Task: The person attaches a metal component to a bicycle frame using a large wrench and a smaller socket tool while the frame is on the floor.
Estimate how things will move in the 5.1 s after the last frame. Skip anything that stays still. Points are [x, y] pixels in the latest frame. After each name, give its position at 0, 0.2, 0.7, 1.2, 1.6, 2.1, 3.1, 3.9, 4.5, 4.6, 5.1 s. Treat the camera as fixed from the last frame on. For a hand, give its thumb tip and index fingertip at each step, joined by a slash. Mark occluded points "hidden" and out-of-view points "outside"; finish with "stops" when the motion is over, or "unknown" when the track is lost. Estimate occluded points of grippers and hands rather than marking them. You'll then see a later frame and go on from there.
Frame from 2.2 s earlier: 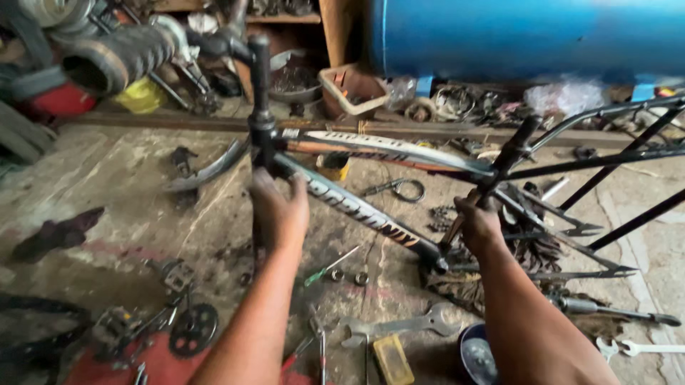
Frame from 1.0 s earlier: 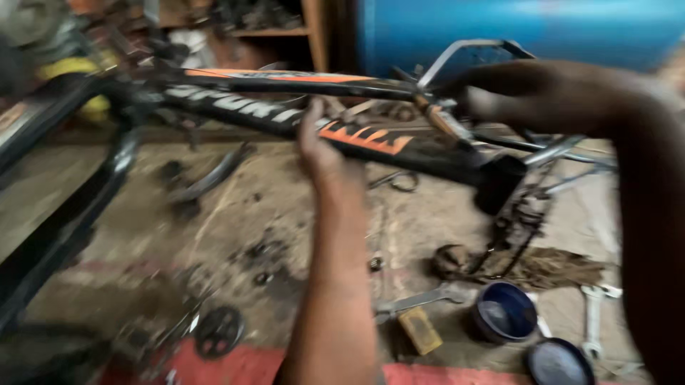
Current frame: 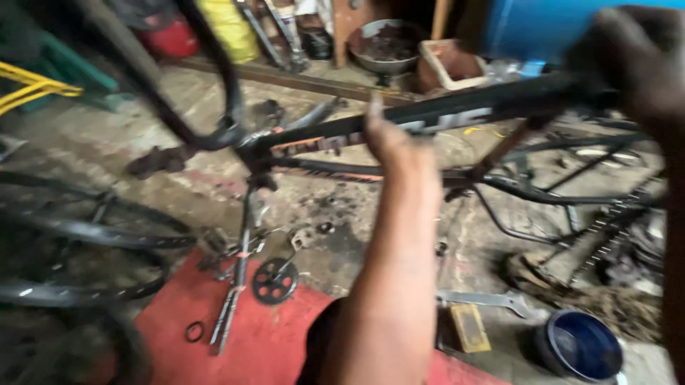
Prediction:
black bicycle frame: [449, 139] [433, 149] [413, 163] [406, 162] [405, 160] [413, 160] [386, 168] [398, 169] [416, 160] [418, 162] [423, 173]
silver metal bracket with round hole: hidden hidden hidden hidden hidden hidden hidden [237, 207] outside outside [598, 43]
small dark threaded metal cup: [441, 249] [441, 249] [441, 249] [447, 250] [452, 251] [409, 242] [347, 107] [357, 110] hidden hidden hidden
left hand: [372, 91]/[392, 87] [363, 110]/[378, 109] [355, 122]/[363, 120] [369, 124]/[390, 160] [376, 146]/[361, 129] [315, 149]/[305, 131] [255, 216]/[253, 211] [224, 190]/[220, 190] outside outside [533, 56]/[506, 70]
right hand: [569, 45]/[557, 69] [582, 12]/[582, 43] [533, 95]/[553, 59] [459, 222]/[467, 221] [441, 256]/[444, 251] [403, 247]/[407, 242] [337, 122]/[347, 94] [354, 122]/[370, 101] [425, 88]/[420, 77] [456, 72]/[443, 73] [596, 58]/[578, 51]

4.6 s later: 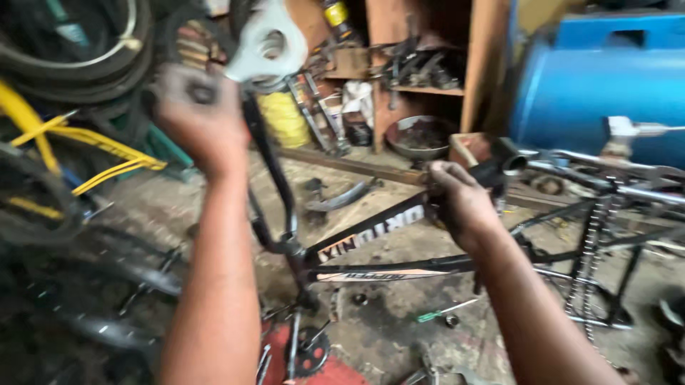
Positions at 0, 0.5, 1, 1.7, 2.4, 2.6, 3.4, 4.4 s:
silver metal bracket with round hole: [270, 47] [539, 150] [511, 179] [502, 171] [494, 164] [497, 165] [498, 160] [497, 158]
small dark threaded metal cup: hidden hidden hidden [592, 184] [509, 166] [508, 162] stops
left hand: [222, 78]/[210, 93] [490, 159]/[471, 168] [501, 152]/[492, 140] [498, 144]/[493, 130] [497, 141]/[493, 126] [498, 143]/[494, 128] [501, 144]/[497, 128] [501, 142]/[499, 125]
right hand: [436, 167]/[429, 167] [540, 161]/[528, 155] [534, 189]/[530, 181] [550, 182]/[564, 174] [499, 183]/[521, 164] [496, 180]/[519, 165] [490, 176]/[511, 162] [490, 177]/[510, 159]

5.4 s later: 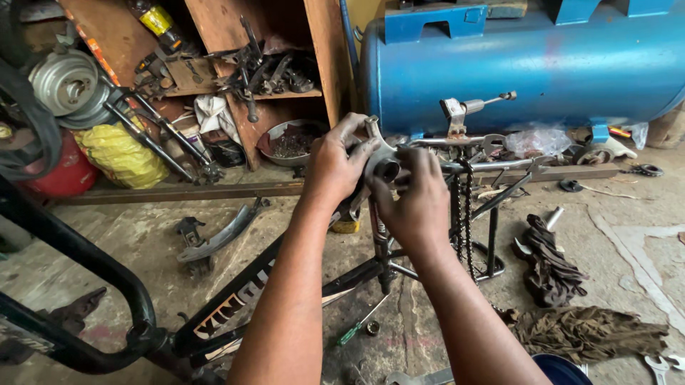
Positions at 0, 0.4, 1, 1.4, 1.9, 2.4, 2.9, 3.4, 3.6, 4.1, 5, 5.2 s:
right hand: [378, 178]/[398, 160] [374, 174]/[401, 161] [377, 172]/[400, 171] [376, 178]/[397, 167] [377, 176]/[394, 162] [376, 177]/[388, 156] [377, 178]/[393, 160] [374, 181]/[390, 157] [394, 166]/[416, 155] [380, 182]/[399, 161] [378, 179]/[394, 160] [380, 183]/[391, 160]

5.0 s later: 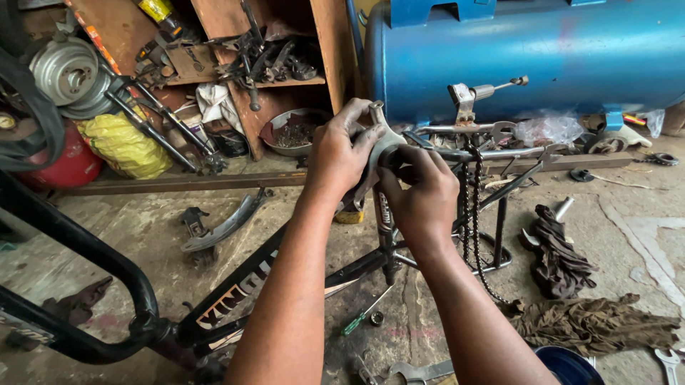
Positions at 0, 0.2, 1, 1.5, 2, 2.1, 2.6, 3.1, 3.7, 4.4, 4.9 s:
right hand: [382, 169]/[397, 149] [384, 172]/[394, 149] [397, 161]/[400, 148] [385, 160]/[398, 155] [381, 170]/[389, 146] [380, 168]/[387, 147] [379, 167]/[394, 157] [379, 166]/[392, 153] [380, 165]/[391, 153] [381, 168]/[398, 146] [398, 159]/[402, 154]

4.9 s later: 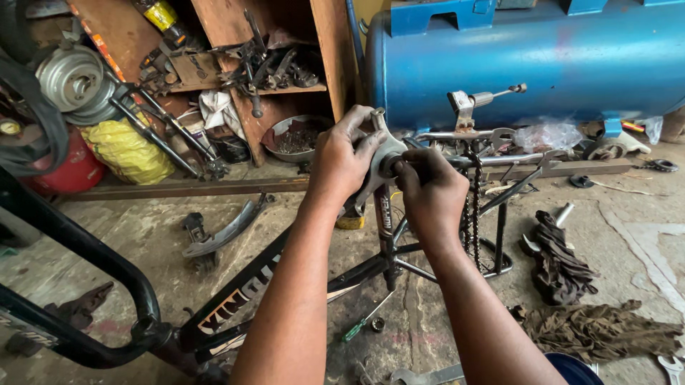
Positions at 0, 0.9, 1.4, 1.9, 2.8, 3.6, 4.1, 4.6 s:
silver metal bracket with round hole: [385, 156] [387, 149] [384, 156] [390, 151] [310, 156] [390, 161] [386, 158] [385, 156]
small dark threaded metal cup: [393, 166] [390, 167] [393, 167] [431, 141] [392, 188] [442, 156] [393, 166] [394, 164]
left hand: [383, 132]/[375, 112] [385, 132]/[375, 113] [382, 132]/[372, 114] [381, 108]/[378, 62] [310, 111]/[303, 96] [383, 130]/[372, 122] stops
right hand: [400, 162]/[404, 157] [381, 173]/[387, 160] [392, 170]/[399, 156] [439, 143]/[437, 125] [401, 193]/[400, 178] [441, 155]/[444, 149] [399, 170]/[403, 160] [397, 163]/[403, 153]

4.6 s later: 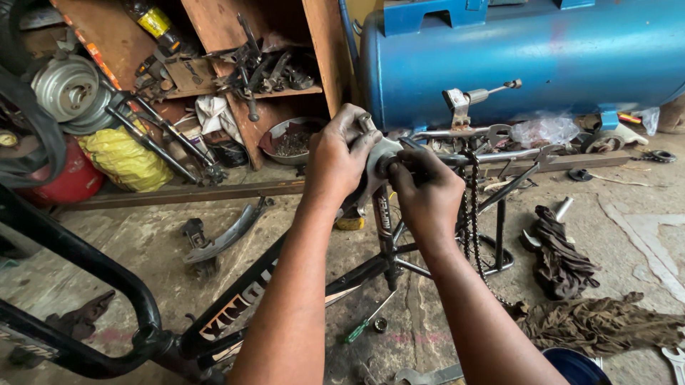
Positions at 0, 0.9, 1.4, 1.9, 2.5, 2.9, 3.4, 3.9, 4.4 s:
left hand: [380, 133]/[367, 122] [379, 133]/[365, 121] [379, 133]/[366, 121] [379, 130]/[366, 119] [380, 134]/[366, 117] [382, 172]/[376, 146] [379, 178]/[373, 143] [374, 182]/[369, 139] [364, 165]/[373, 147]
right hand: [394, 165]/[399, 155] [378, 173]/[394, 158] [379, 177]/[391, 155] [406, 162]/[412, 151] [395, 166]/[400, 160] [393, 164]/[394, 156] [391, 166]/[391, 158] [374, 164]/[383, 164] [369, 176]/[381, 169]

